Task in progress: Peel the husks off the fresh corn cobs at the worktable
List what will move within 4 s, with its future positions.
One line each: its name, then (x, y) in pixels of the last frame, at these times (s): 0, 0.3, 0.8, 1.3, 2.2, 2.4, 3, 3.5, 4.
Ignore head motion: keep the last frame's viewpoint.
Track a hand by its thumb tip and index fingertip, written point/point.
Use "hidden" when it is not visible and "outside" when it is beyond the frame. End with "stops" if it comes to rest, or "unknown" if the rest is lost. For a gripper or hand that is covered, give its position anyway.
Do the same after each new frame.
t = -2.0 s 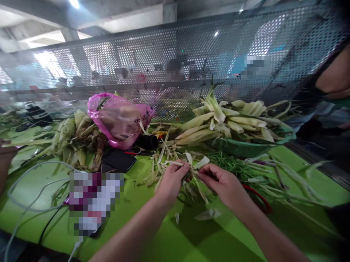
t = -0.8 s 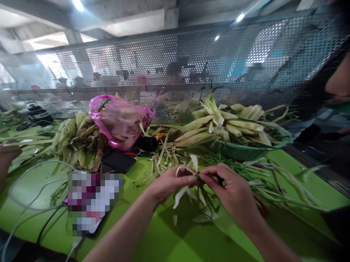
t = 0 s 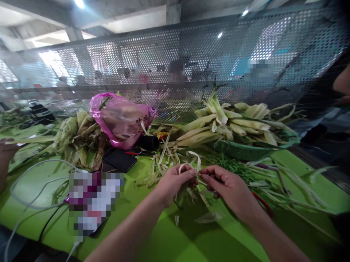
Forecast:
small bundle of pale corn husk strips: (197, 175) (198, 171) (199, 174) (203, 179) (188, 166) (187, 165) (187, 166) (188, 168) (186, 169)
left hand: (197, 170)/(194, 175) (181, 156)/(196, 168) (203, 176)/(201, 176) (210, 182)/(207, 190) (191, 161)/(191, 166) (189, 160)/(189, 165) (188, 161)/(187, 166) (192, 166)/(189, 171) (190, 166)/(186, 170)
right hand: (200, 175)/(200, 177) (203, 173)/(198, 169) (203, 173)/(197, 167) (202, 172)/(203, 171) (204, 173)/(206, 174) (194, 178)/(196, 181) (199, 174)/(199, 169) (201, 174)/(198, 169) (191, 186)/(178, 179)

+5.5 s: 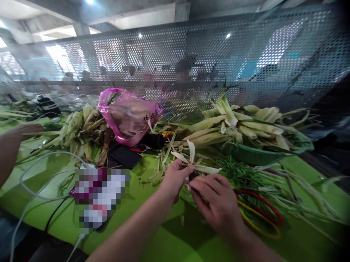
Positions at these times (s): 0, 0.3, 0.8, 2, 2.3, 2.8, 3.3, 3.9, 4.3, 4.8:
small bundle of pale corn husk strips: (193, 168) (203, 173) (201, 171) (205, 172) (204, 173) (207, 176) (206, 175) (208, 178) (204, 178) (205, 178)
left hand: (200, 166)/(195, 165) (209, 169)/(204, 171) (204, 167)/(198, 171) (204, 169)/(201, 174) (202, 170)/(198, 175) (206, 182)/(205, 185) (206, 179)/(206, 183) (209, 182)/(203, 184) (208, 182)/(202, 182) (203, 185)/(200, 187)
right hand: (196, 186)/(189, 183) (212, 175)/(212, 174) (214, 174)/(212, 171) (208, 174)/(208, 176) (214, 172)/(213, 172) (209, 176)/(210, 175) (213, 171)/(212, 176) (217, 175)/(214, 171) (213, 178)/(210, 178) (209, 180)/(208, 181)

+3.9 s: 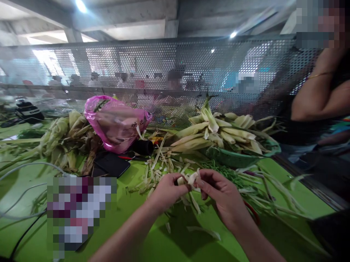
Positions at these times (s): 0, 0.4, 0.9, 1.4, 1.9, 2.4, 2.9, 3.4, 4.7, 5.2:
small bundle of pale corn husk strips: (191, 183) (187, 183) (189, 183) (186, 189) (185, 189) (185, 190) (184, 181) (176, 175) (178, 174) (175, 173)
left hand: (192, 187)/(187, 189) (192, 187)/(187, 187) (188, 190)/(185, 193) (186, 194)/(184, 194) (189, 196)/(189, 195) (191, 197)/(188, 199) (190, 187)/(186, 188) (180, 166)/(176, 167) (179, 168)/(181, 169) (177, 163)/(173, 168)
right hand: (198, 180)/(196, 176) (195, 183)/(193, 182) (193, 185)/(192, 186) (191, 185)/(188, 185) (191, 188)/(183, 180) (192, 187)/(185, 177) (193, 186)/(184, 182) (180, 191)/(171, 188) (179, 184)/(180, 185) (182, 193)/(184, 195)

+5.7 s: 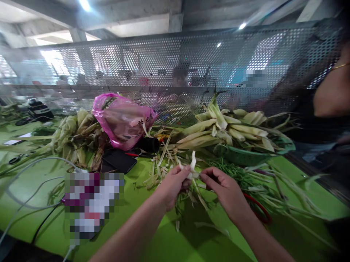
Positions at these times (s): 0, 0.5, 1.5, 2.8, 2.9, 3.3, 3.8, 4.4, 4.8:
small bundle of pale corn husk strips: (192, 175) (197, 177) (205, 189) (197, 178) (196, 177) (199, 178) (200, 183) (208, 190) (198, 176)
left hand: (193, 165)/(189, 174) (204, 176)/(200, 185) (212, 198)/(218, 211) (195, 171)/(189, 180) (194, 170)/(188, 178) (199, 172)/(196, 184) (206, 184)/(206, 186) (214, 195)/(209, 206) (200, 172)/(204, 179)
right hand: (200, 173)/(200, 177) (202, 173)/(200, 174) (207, 172)/(206, 171) (201, 178)/(206, 187) (202, 178)/(206, 185) (203, 175)/(201, 171) (212, 170)/(222, 153) (207, 174)/(207, 176) (212, 172)/(214, 170)

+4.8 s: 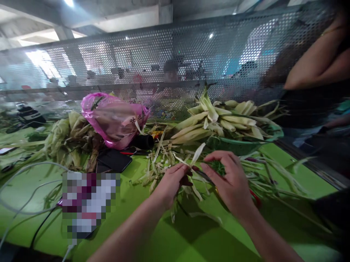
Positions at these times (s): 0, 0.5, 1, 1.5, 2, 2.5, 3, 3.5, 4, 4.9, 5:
small bundle of pale corn husk strips: (190, 169) (189, 169) (192, 173) (197, 177) (186, 165) (185, 168) (183, 167) (182, 166) (189, 169) (193, 175) (194, 173)
left hand: (191, 165)/(196, 171) (190, 165)/(190, 170) (198, 175)/(196, 173) (200, 184)/(200, 184) (188, 164)/(185, 164) (186, 164)/(181, 162) (188, 164)/(185, 166) (185, 163)/(181, 165) (193, 168)/(189, 172) (197, 179)/(191, 172) (197, 175)/(190, 170)
right hand: (203, 164)/(204, 162) (194, 169)/(196, 176) (196, 168)/(194, 168) (196, 166)/(197, 168) (202, 166)/(204, 163) (186, 174)/(190, 173) (185, 173)/(188, 175) (187, 176)/(190, 182) (193, 166)/(194, 166) stops

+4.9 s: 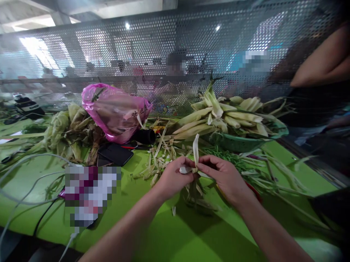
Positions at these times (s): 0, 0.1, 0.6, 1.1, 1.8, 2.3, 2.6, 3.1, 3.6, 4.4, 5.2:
small bundle of pale corn husk strips: (196, 170) (198, 168) (198, 167) (193, 166) (188, 163) (189, 164) (190, 164) (194, 172) (187, 163) stops
left hand: (200, 174)/(194, 168) (201, 171)/(194, 165) (200, 168)/(198, 170) (198, 164)/(192, 166) (190, 159)/(184, 161) (190, 160)/(184, 163) (193, 160)/(186, 164) (197, 173)/(194, 176) (191, 159)/(184, 165) (192, 159)/(187, 164) (191, 158)/(183, 161)
right hand: (198, 163)/(197, 162) (199, 161)/(199, 161) (202, 158)/(203, 160) (196, 165)/(198, 162) (197, 163)/(199, 164) (191, 167)/(189, 167) (192, 166)/(190, 165) (196, 162)/(196, 165) (189, 166)/(190, 171) (194, 164)/(195, 165) (198, 165)/(197, 161)

